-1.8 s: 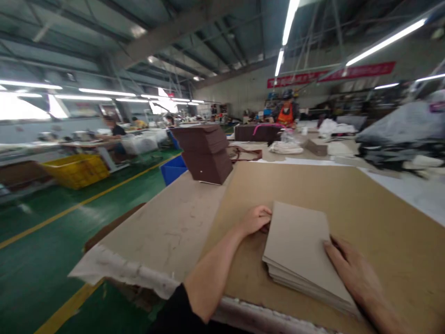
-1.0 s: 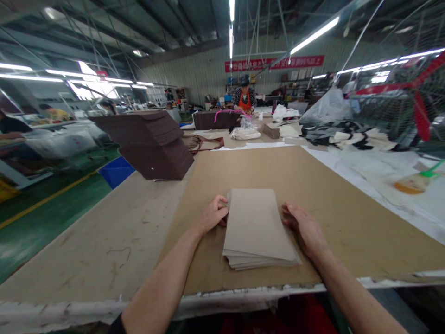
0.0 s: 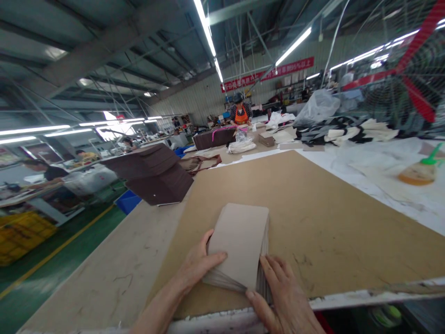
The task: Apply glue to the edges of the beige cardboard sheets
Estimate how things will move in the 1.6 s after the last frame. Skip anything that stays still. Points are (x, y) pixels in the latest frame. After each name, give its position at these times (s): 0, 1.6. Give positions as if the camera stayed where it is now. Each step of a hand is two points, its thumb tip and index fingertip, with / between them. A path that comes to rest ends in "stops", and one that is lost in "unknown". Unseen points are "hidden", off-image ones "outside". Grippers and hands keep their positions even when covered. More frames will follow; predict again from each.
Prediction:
left hand: (224, 252)/(216, 230) (198, 218)/(204, 213)

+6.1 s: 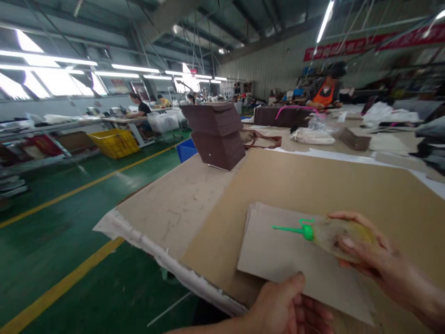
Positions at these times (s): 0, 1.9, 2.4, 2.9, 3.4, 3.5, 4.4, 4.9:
beige cardboard sheet: (299, 255) (305, 258) stops
glue bottle with green nozzle: (341, 238) (349, 232) (301, 241) (294, 245) (293, 243) (292, 238) (294, 240) (295, 221)
left hand: (290, 274)/(327, 316) (306, 271)/(332, 309) (303, 275)/(335, 314) (308, 269)/(337, 311) (299, 279)/(333, 307) (298, 280)/(333, 313) (306, 269)/(335, 322) (304, 270)/(335, 319)
right hand: (339, 238)/(333, 219) (339, 226)/(341, 214) (292, 241)/(292, 237) (284, 246)/(287, 243) (281, 241)/(286, 242) (281, 239)/(284, 239) (284, 238)/(286, 241) (286, 218)/(289, 220)

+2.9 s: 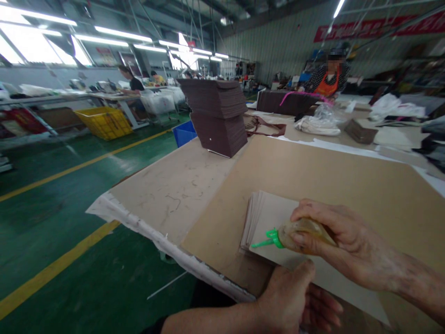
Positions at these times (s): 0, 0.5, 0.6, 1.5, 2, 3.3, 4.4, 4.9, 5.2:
beige cardboard sheet: (309, 247) (309, 248) (309, 247) (309, 248) (309, 248) (302, 241) (298, 235) (296, 236) (299, 240)
glue bottle with green nozzle: (305, 236) (303, 234) (301, 229) (305, 230) (304, 211) (338, 192) (408, 214) (350, 201) (319, 191)
left hand: (309, 256)/(335, 296) (298, 265)/(332, 292) (297, 266)/(332, 298) (307, 256)/(333, 305) (304, 257)/(334, 304) (297, 256)/(327, 300) (303, 258)/(319, 290) (299, 259)/(317, 282) (295, 257)/(318, 278)
right hand: (294, 236)/(296, 234) (291, 232)/(295, 232) (291, 229)/(292, 229) (295, 229)/(295, 232) (295, 208)/(296, 209) (327, 188)/(334, 190) (389, 205)/(394, 209) (340, 197)/(343, 197) (311, 188)/(314, 188)

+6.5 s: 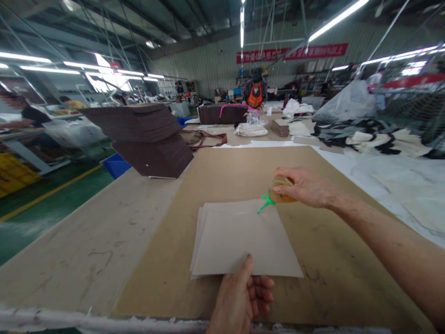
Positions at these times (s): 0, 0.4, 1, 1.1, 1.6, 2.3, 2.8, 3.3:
glue bottle with green nozzle: (282, 189) (306, 194) (315, 209) (327, 227) (344, 239) (348, 246) (343, 240) (366, 264)
right hand: (273, 188)/(277, 187) (297, 192)/(300, 191) (304, 209)/(304, 206) (316, 227)/(314, 226) (332, 238)/(326, 236) (345, 251)/(333, 244) (337, 245)/(327, 237) (356, 263)/(340, 254)

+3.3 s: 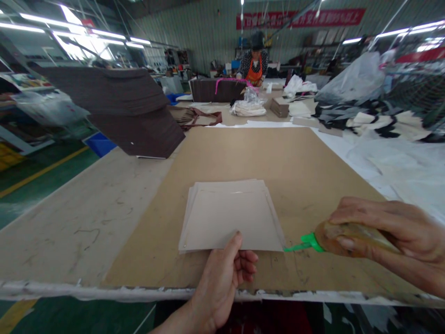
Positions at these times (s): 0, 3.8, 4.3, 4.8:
beige cardboard sheet: (231, 214) (120, 178) stops
glue bottle with green nozzle: (349, 239) hidden hidden (355, 215)
left hand: (242, 234)/(249, 252) (151, 200)/(149, 207) (211, 251)/(212, 200) (209, 240)/(214, 210)

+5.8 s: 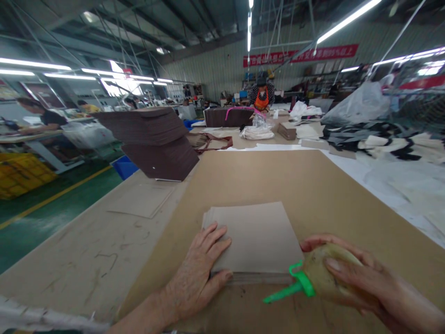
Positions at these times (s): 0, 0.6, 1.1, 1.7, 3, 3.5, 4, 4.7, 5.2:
beige cardboard sheet: (253, 237) (250, 239) (238, 254) (227, 208) (243, 254) (254, 254) (262, 250) stops
glue bottle with green nozzle: (337, 276) (328, 281) (330, 274) (331, 237) hidden hidden (262, 244) (244, 269) (237, 246)
left hand: (228, 272)/(232, 244) (210, 222)/(202, 200) (219, 233)/(220, 231) (205, 196)/(210, 196) (225, 283)/(249, 299) (245, 274)/(258, 308) (247, 267)/(261, 285) (248, 276)/(262, 286) (246, 269)/(263, 295)
right hand: (329, 260)/(305, 248) (329, 269)/(301, 249) (328, 262)/(303, 242) (332, 225)/(306, 212) unknown

